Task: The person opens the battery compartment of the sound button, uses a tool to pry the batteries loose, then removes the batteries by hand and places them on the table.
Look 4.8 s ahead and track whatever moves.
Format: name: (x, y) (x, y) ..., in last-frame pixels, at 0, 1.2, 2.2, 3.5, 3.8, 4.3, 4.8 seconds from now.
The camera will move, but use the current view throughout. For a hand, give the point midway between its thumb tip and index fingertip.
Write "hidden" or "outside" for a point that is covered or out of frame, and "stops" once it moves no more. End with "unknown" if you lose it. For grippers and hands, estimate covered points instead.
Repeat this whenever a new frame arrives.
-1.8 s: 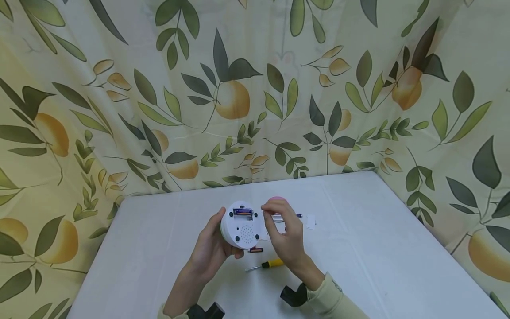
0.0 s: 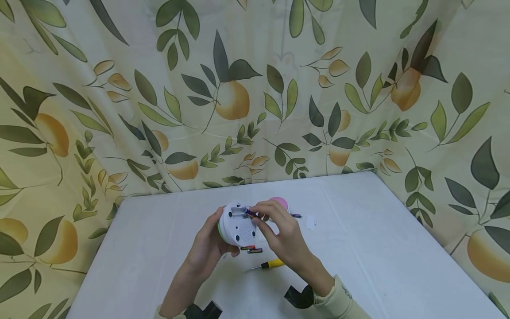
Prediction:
green and white sound button: (237, 225) (233, 223) (234, 223) (235, 237) (221, 242) (197, 235) (192, 234)
purple battery: (252, 213) (258, 225) (260, 239) hidden hidden (263, 244) (263, 244)
left hand: (240, 208) (233, 204) (235, 206) (246, 222) (234, 233) (211, 233) (205, 233)
right hand: (260, 217) (263, 228) (268, 240) (248, 227) (233, 237) (208, 234) (205, 236)

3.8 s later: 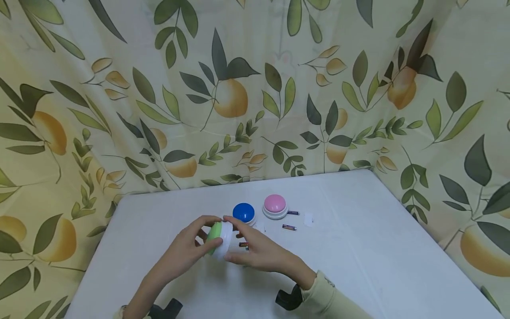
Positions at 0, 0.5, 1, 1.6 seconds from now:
green and white sound button: (220, 239) (196, 233) (191, 232) (192, 233)
left hand: (233, 230) (210, 230) (204, 230) (204, 231)
right hand: (232, 234) (207, 231) (204, 234) (205, 236)

